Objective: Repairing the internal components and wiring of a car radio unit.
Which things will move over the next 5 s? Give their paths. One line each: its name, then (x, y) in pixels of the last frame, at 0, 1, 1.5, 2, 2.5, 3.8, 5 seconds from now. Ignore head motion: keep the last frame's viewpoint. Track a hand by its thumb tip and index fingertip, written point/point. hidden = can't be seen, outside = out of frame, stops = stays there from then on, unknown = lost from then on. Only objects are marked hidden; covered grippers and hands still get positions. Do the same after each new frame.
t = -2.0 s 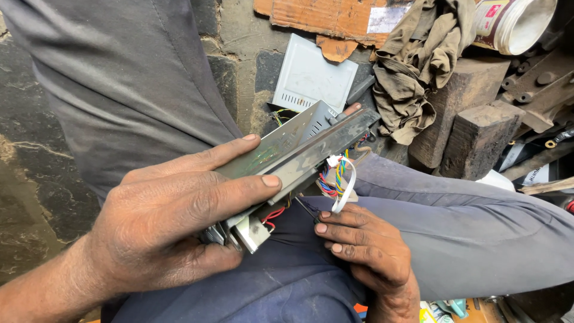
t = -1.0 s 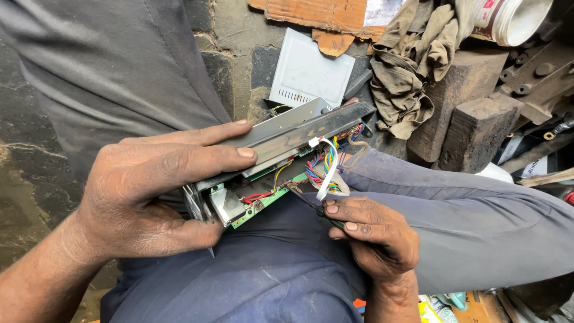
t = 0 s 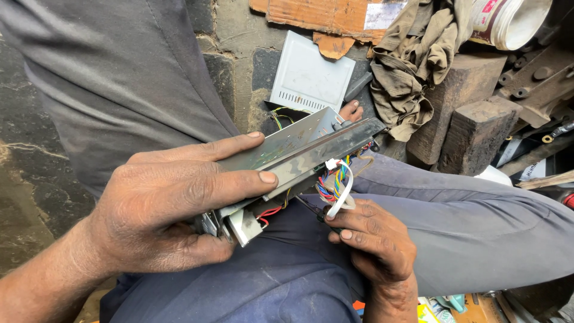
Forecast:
open car radio unit: (287, 175) (278, 171) (288, 191) (296, 199) (298, 206) (263, 177) (259, 150)
small green-handled screwdriver: (325, 219) (338, 233) (380, 250) (358, 225) hidden (342, 223) outside
left hand: (239, 252)/(261, 179) (214, 204)/(226, 150) (205, 282)/(231, 211) (228, 266)/(248, 229) (210, 307)/(248, 242) (189, 189)/(191, 108) (199, 137)/(203, 44)
right hand: (333, 234)/(346, 229) (342, 259)/(366, 246) (381, 271)/(408, 251) (350, 231)/(370, 224) (351, 222)/(363, 216) (338, 224)/(357, 220) outside

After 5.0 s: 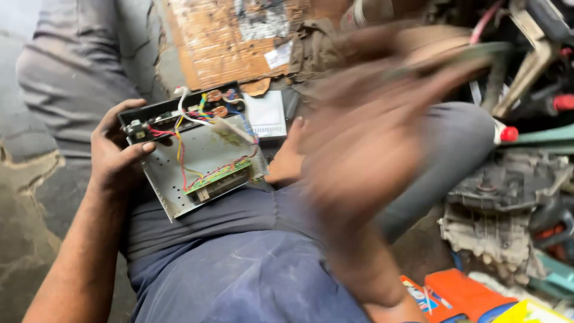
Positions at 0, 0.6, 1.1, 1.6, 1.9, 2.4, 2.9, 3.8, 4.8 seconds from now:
open car radio unit: (197, 151) (130, 125) hidden (227, 138) (216, 147) (208, 135) (208, 142) (192, 136) (187, 149)
small green-handled screwdriver: (439, 58) outside hidden (315, 53) hidden hidden hidden (271, 71) (225, 89)
left hand: (151, 147)/(140, 102) (25, 129)/outside unknown
right hand: (510, 105)/(512, 88) outside outside (328, 83)/(290, 66) (304, 97)/(265, 87) (290, 107)/(265, 103) (289, 112)/(268, 104) (287, 71)/(250, 72) (231, 21)/outside

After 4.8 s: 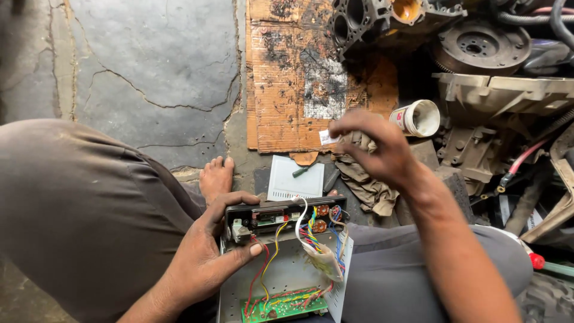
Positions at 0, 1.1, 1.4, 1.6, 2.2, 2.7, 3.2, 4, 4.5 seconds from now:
open car radio unit: (285, 260) (278, 252) (269, 253) (267, 252) (265, 252) (266, 252) (266, 252) (265, 250) (274, 250)
left hand: (259, 251)/(254, 203) (270, 244)/(264, 199) (267, 244)/(263, 199) (266, 242)/(262, 197) (264, 244)/(262, 197) (265, 244)/(262, 198) (266, 244)/(262, 199) (266, 243)/(263, 198) (265, 239)/(260, 196)
right hand: (336, 150)/(334, 127) (303, 216)/(297, 204) (299, 214)/(291, 209) (295, 217)/(287, 208) (301, 214)/(289, 207) (299, 214)/(290, 207) (293, 215)/(287, 207) (298, 210)/(296, 206) (341, 208)/(333, 199)

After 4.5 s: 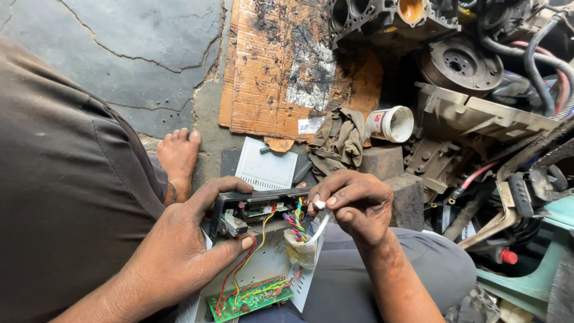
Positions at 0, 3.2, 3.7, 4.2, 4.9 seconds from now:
open car radio unit: (258, 256) (265, 273) (260, 259) (253, 240) (265, 240)
left hand: (250, 243)/(247, 191) (114, 221)/(130, 200) unknown

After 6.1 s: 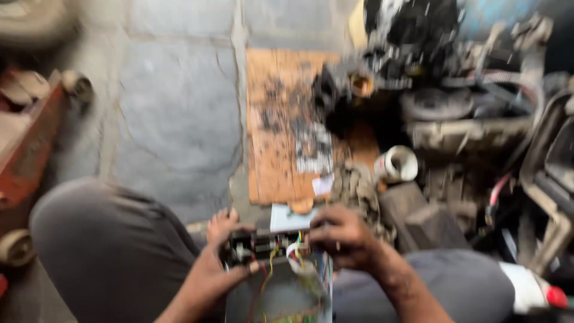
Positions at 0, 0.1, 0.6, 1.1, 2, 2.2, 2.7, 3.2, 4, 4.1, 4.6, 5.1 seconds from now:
open car radio unit: (278, 278) (283, 289) (284, 288) (279, 288) (273, 284) (274, 286) (267, 285) (266, 285) (263, 285) (262, 285) (263, 287) (253, 303)
left hand: (256, 270)/(250, 232) (259, 275)/(257, 237) (264, 273)/(259, 235) (262, 271)/(256, 235) (260, 271)/(255, 233) (263, 272)/(257, 235) (262, 272)/(258, 236) (262, 271)/(258, 235) (262, 274)/(259, 237) (261, 273)/(258, 238) (260, 272)/(257, 237) (241, 283)/(240, 234)
right hand: (317, 256)/(311, 242) (315, 252)/(313, 242) (307, 244)/(310, 232) (301, 252)/(293, 237) (295, 243)/(289, 236) (294, 249)/(282, 239) (290, 246)/(276, 240) (287, 252)/(275, 242) (285, 249)/(274, 241) (284, 250)/(273, 241) (283, 247)/(273, 238) (280, 249)/(270, 243)

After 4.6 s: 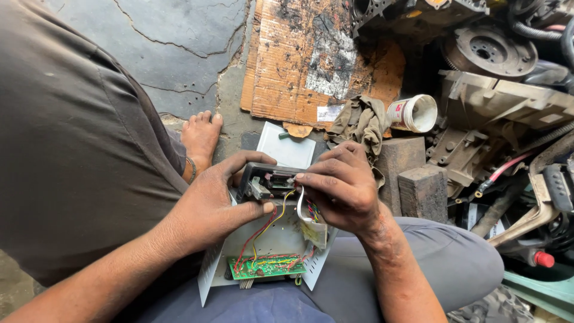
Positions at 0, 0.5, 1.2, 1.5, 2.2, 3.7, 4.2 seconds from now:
open car radio unit: (269, 227) (262, 251) (292, 274) (300, 265) (325, 154) (297, 160) (295, 157)
left hand: (270, 210)/(270, 166) (254, 226)/(257, 160) (280, 260)/(286, 179) (281, 245)/(287, 184) (328, 130)/(338, 94) (303, 118)/(301, 112) (308, 120)/(304, 116)
right hand: (302, 187)/(297, 176) (305, 192)/(298, 183) (314, 211)/(309, 203) (314, 209)/(318, 200) (362, 115)/(357, 108) (321, 135)/(322, 134) (318, 136)/(319, 132)

